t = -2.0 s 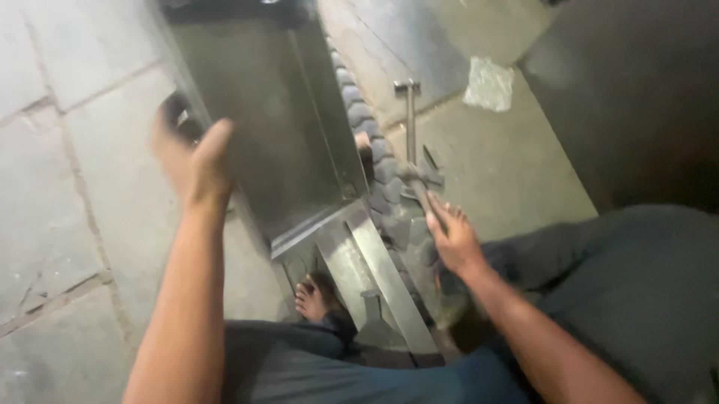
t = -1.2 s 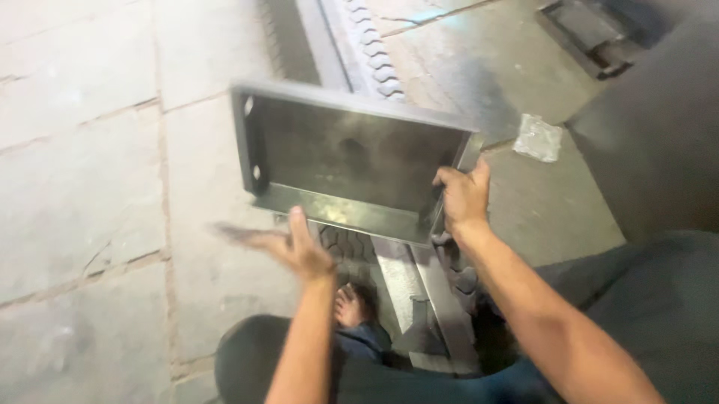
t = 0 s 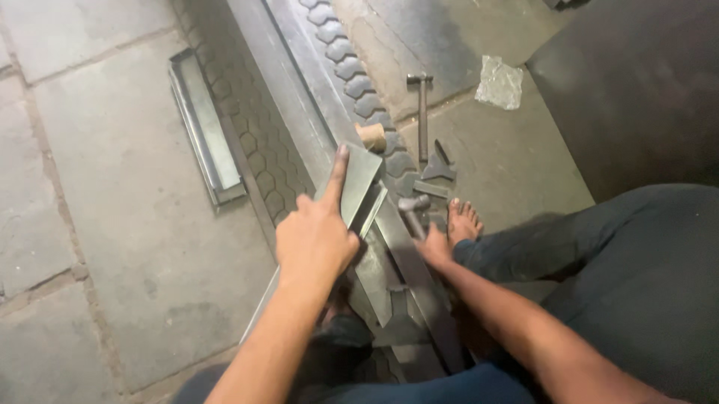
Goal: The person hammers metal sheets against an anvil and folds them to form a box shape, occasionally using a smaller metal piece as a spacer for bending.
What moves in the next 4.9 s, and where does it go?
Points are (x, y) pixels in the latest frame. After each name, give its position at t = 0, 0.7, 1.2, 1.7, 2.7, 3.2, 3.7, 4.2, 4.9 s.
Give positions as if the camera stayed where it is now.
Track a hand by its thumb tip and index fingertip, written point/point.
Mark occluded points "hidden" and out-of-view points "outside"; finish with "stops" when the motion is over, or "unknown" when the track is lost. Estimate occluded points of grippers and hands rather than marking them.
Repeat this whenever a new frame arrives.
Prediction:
folded sheet metal tray: (331, 224) (344, 218) (341, 222) (340, 223) (310, 222) (286, 227) (283, 229) (285, 223) (300, 220)
large ball-peen hammer: (420, 233) (443, 212) (445, 205) (433, 212) (430, 229) (429, 238) (392, 231) (395, 230) (386, 216)
left hand: (342, 231)/(339, 145) (348, 225)/(351, 139) (337, 212)/(345, 141) (341, 218)/(342, 143) (283, 215)/(262, 119) (298, 197)/(335, 139) (310, 194)/(353, 149) (314, 186)/(354, 142) (305, 185)/(337, 136)
right hand: (416, 236)/(431, 213) (408, 215)/(393, 182) (394, 204)/(382, 176) (396, 209)/(385, 181) (421, 231)/(435, 208) (440, 249)/(431, 203) (386, 230)/(375, 200) (382, 219)/(376, 189) (377, 211)/(371, 181)

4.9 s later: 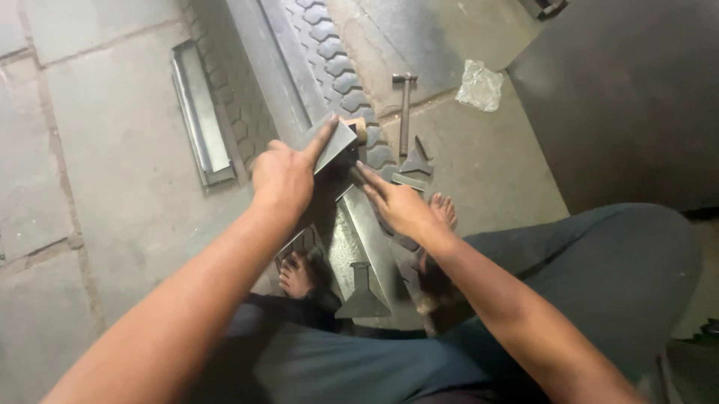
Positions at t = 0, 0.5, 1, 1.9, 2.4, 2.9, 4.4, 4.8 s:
folded sheet metal tray: (294, 193) (286, 190) (292, 169) (277, 188) (240, 195) (185, 267) (403, 297) (396, 301)
large ball-peen hammer: (376, 191) (425, 204) (419, 199) (404, 187) stops
wide flat steel chisel: (362, 296) (362, 296) (362, 296) (362, 296) (362, 296) (359, 277) outside outside
left hand: (302, 160)/(335, 115) (248, 185)/(223, 99) (222, 174)/(200, 134) (220, 179)/(216, 169) (171, 214)/(143, 196) (75, 265)/(56, 225) (420, 215)/(398, 210) (410, 235)/(393, 225)
right hand: (369, 191)/(364, 163) (424, 208)/(449, 184) (430, 155)/(396, 172) (363, 257)/(366, 176) (383, 237)/(373, 177) (344, 254)/(375, 229) (307, 346)/(298, 346) outside/(287, 366)

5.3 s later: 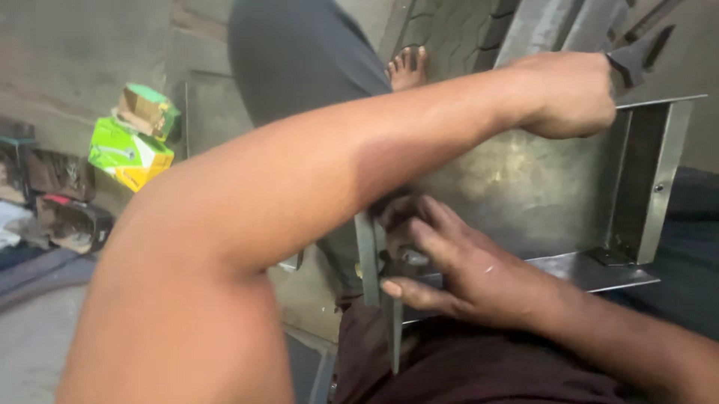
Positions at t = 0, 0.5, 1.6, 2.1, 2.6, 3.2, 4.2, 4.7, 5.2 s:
folded sheet metal tray: (522, 202) (528, 200) (454, 187) outside outside outside outside outside outside
large ball-peen hammer: (639, 109) (639, 109) (639, 109) (639, 109) (582, 130) outside outside outside (657, 120)
wide flat steel chisel: (398, 303) (411, 312) outside hidden hidden hidden hidden hidden hidden
left hand: (591, 114)/(582, 110) (599, 118)/(592, 114) (468, 118)/(473, 72) outside outside outside outside outside outside
right hand: (391, 295)/(386, 237) (423, 283)/(442, 272) outside (569, 134)/(595, 144) (482, 183)/(509, 171) (672, 126)/(672, 124) (672, 77)/(628, 129) (678, 63)/(623, 117) (611, 132)/(603, 151)

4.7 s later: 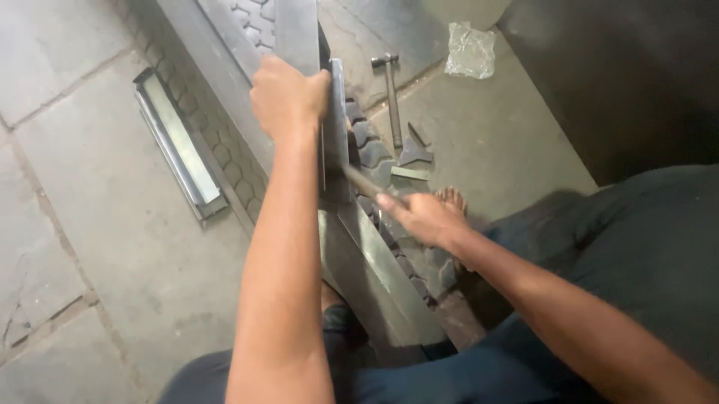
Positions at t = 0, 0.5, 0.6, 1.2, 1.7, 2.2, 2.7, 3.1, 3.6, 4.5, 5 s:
folded sheet metal tray: (312, 101) (221, 186) (218, 220) (238, 244) (248, 260) (242, 246) (240, 240) (216, 258) (227, 252) (164, 308) (141, 320)
large ball-peen hammer: (380, 198) (432, 181) (425, 192) (383, 230) (383, 230) (383, 230) (383, 230) (383, 230) (383, 230) (383, 230) (408, 178)
wide flat steel chisel: hidden hidden hidden hidden hidden hidden hidden (382, 144) (304, 212) (305, 216) (302, 206)
left hand: (322, 72)/(280, 71) (189, 224)/(182, 192) (184, 251)/(178, 218) (224, 238)/(223, 230) (280, 275)/(295, 268) (276, 264)/(284, 274) (286, 257)/(294, 264) (283, 257)/(263, 288) (282, 258)/(255, 289) (310, 213)/(298, 225) (310, 208)/(299, 219)
right hand: (384, 199)/(407, 219) (426, 196)/(440, 200) (418, 202)/(432, 198) (327, 221)/(336, 172) (320, 183)/(348, 134) (343, 178)/(362, 142) (413, 224)/(416, 222) (367, 161)/(382, 150) (290, 211)/(302, 200) (374, 116)/(366, 89) (410, 178)/(431, 179)

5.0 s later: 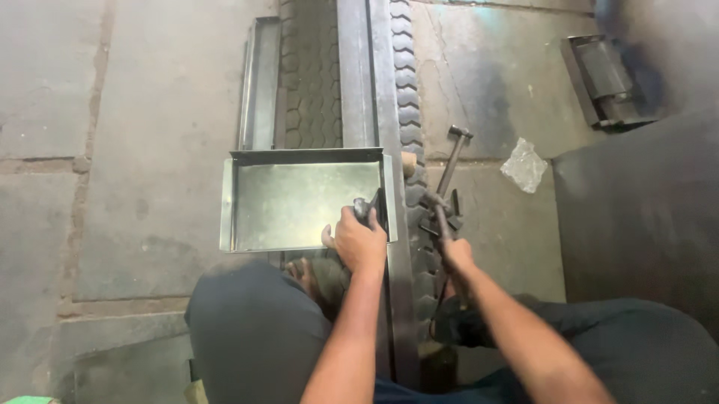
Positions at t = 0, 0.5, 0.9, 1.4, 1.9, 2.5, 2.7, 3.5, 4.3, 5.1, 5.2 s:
folded sheet metal tray: (309, 202) (309, 202) (309, 202) (309, 202) (309, 202) (309, 202) (309, 202) (309, 202) (309, 202) (354, 220) (356, 205)
large ball-peen hammer: (447, 236) (431, 218) (395, 207) (423, 184) (375, 164) (368, 169) (358, 149) (390, 185) (372, 184) (425, 212) (415, 201)
wide flat steel chisel: (366, 210) (369, 214) (374, 219) (368, 222) (366, 202) (369, 198) (365, 191) (377, 214) (377, 209) (386, 223) (390, 225)
left hand: (372, 215)/(357, 219) (381, 212)/(364, 216) (383, 216)/(370, 225) (376, 221)/(364, 227) (377, 199)/(367, 205) (377, 191)/(367, 204) (377, 188)/(369, 200) (389, 206)/(379, 212) (390, 208)/(379, 213) (398, 221)/(382, 222) (403, 221)/(388, 221)
right hand: (433, 239)/(446, 248) (442, 226)/(458, 236) (405, 203)/(434, 229) (432, 185)/(463, 220) (418, 202)/(395, 179) (401, 192)/(410, 192) (375, 153)/(416, 175) (399, 210)/(418, 198) (415, 214)/(415, 209) (417, 220)/(441, 236) (411, 225)/(438, 229)

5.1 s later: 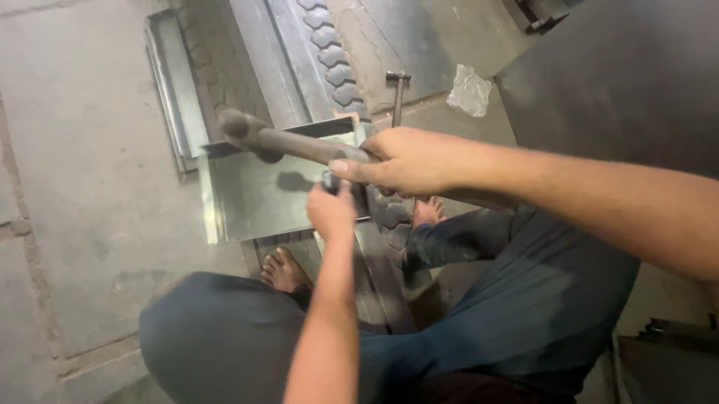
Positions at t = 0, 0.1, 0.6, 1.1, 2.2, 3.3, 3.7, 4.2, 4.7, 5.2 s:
folded sheet metal tray: (281, 185) (280, 170) (271, 169) (246, 190) (250, 184) (243, 189) (235, 197) (239, 186) (237, 186) (232, 186)
large ball-peen hammer: (320, 151) (315, 145) (356, 126) (308, 138) (343, 141) (320, 118) (327, 134) (330, 128) (326, 127) (323, 125)
wide flat steel chisel: (334, 183) (338, 183) (331, 172) (310, 183) (325, 172) (300, 188) (281, 192) (362, 295) (361, 314) (361, 314)
left hand: (344, 177)/(330, 183) (349, 176)/(335, 181) (335, 171)/(321, 180) (318, 176)/(307, 186) (322, 169)/(313, 186) (313, 176)/(303, 198) (283, 181)/(270, 193) (383, 294)/(376, 284) (312, 231)/(269, 202) (262, 229)/(266, 227)
right hand: (335, 166)/(372, 176) (336, 174)/(370, 171) (346, 165)/(360, 152) (320, 161)/(333, 147) (359, 142)/(388, 161) (310, 161)/(335, 135) (314, 171)/(341, 150) (316, 162)/(337, 148) stops

